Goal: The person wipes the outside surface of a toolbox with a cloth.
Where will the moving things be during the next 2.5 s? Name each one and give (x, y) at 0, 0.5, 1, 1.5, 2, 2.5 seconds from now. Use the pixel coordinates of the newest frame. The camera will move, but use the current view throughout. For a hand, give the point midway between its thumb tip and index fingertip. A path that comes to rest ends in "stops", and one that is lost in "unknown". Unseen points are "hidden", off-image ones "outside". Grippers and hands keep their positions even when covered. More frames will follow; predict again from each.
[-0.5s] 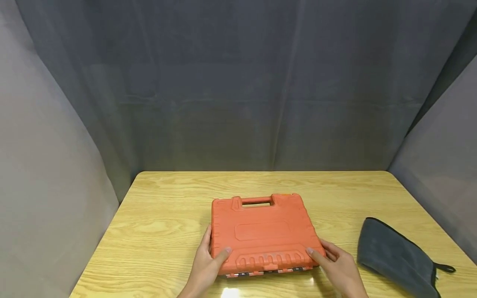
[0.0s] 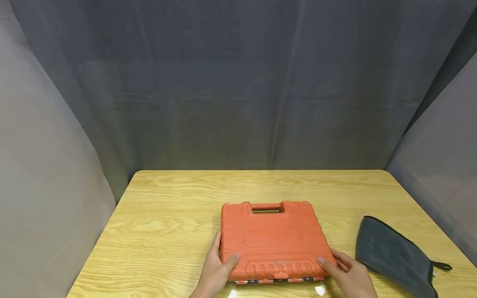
orange plastic toolbox: (274, 241) (284, 246) stops
left hand: (237, 237) (245, 240) (243, 236) (241, 225) (241, 222) unknown
right hand: (328, 249) (339, 257) (341, 253) (375, 256) (381, 260) unknown

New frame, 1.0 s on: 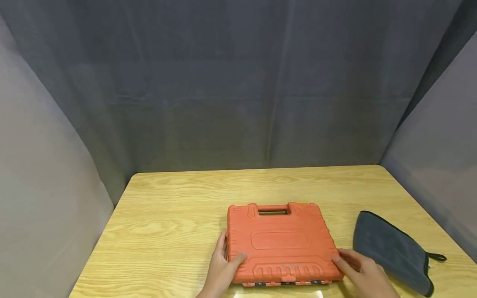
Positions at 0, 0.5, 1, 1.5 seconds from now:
left hand: (242, 235) (240, 224) (239, 221) unknown
right hand: (339, 248) (372, 250) (378, 254) unknown

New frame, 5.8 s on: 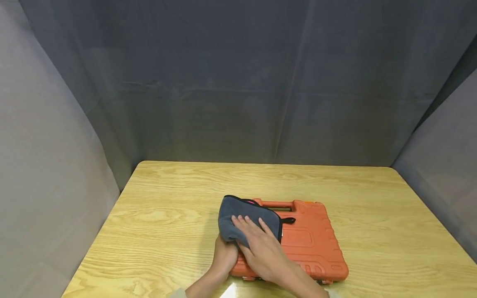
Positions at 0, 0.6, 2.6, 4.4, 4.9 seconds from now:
dark gray cloth with pink lining: (250, 223) (297, 225) (257, 242) (267, 244) (260, 251)
right hand: (241, 228) (284, 229) (252, 251) (263, 241) (251, 266)

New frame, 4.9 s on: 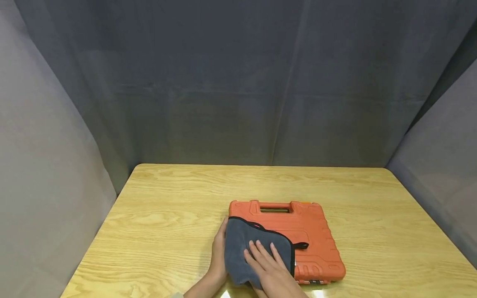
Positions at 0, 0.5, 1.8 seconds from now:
dark gray cloth with pink lining: (258, 252) (295, 251) (304, 213)
right hand: (248, 267) (284, 265) (306, 196)

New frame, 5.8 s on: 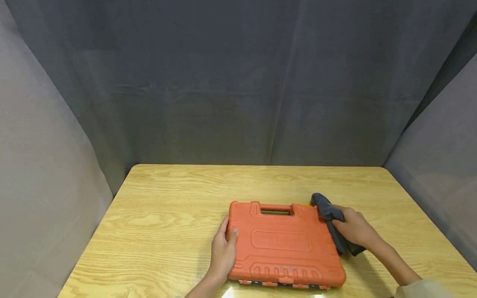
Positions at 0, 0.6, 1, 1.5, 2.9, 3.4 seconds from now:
dark gray cloth with pink lining: (338, 225) (345, 248) (349, 263) (354, 269) (260, 270) (273, 272)
right hand: (334, 211) (341, 230) (347, 250) (355, 264) outside outside

